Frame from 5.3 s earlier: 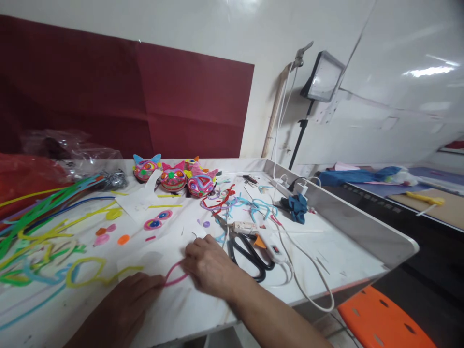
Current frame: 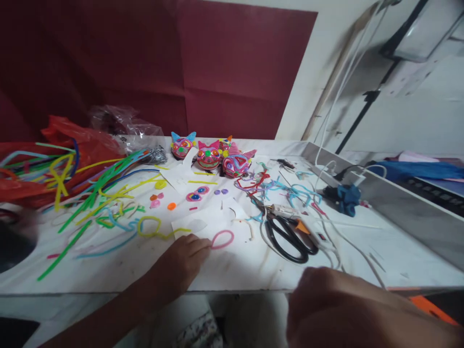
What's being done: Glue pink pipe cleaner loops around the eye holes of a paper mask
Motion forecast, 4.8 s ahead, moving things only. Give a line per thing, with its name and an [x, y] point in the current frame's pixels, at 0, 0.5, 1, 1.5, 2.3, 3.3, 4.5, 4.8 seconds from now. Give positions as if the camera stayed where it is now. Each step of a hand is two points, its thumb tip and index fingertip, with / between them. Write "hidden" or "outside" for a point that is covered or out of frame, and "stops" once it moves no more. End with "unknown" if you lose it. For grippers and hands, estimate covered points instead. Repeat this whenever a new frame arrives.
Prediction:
left hand: [194, 255]/[214, 253] [192, 256]/[212, 250] [193, 256]/[212, 252] [196, 259]/[213, 254] [196, 260]/[212, 255] [197, 256]/[214, 253] [216, 266]/[227, 239] [219, 266]/[228, 240]

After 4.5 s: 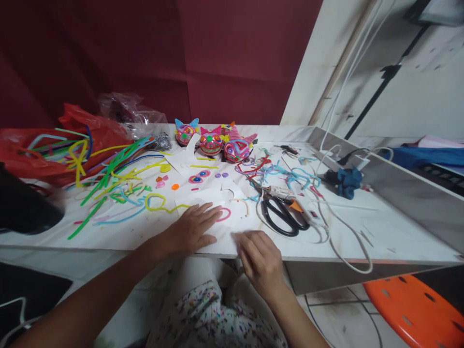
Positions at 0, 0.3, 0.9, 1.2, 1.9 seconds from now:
left hand: [213, 237]/[223, 215] [215, 237]/[224, 216] [190, 217]/[198, 208] [187, 215]/[190, 214] [188, 219]/[193, 218]
right hand: [243, 243]/[233, 238] [243, 242]/[232, 238] [246, 242]/[234, 240] [251, 243]/[240, 242] [270, 237]/[258, 238]

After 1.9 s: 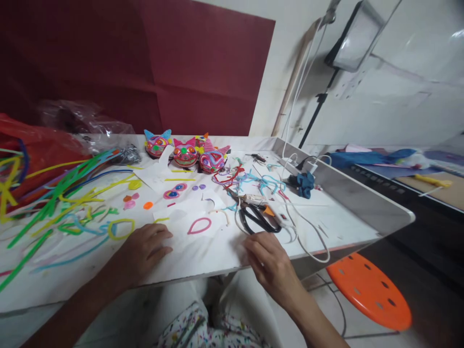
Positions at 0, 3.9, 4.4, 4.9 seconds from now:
light blue pipe cleaner: [77, 256] [79, 252] [58, 190] [79, 192]
left hand: [166, 242]/[171, 239] [70, 247]/[67, 253] [60, 202]/[48, 199] [81, 203]/[73, 199]

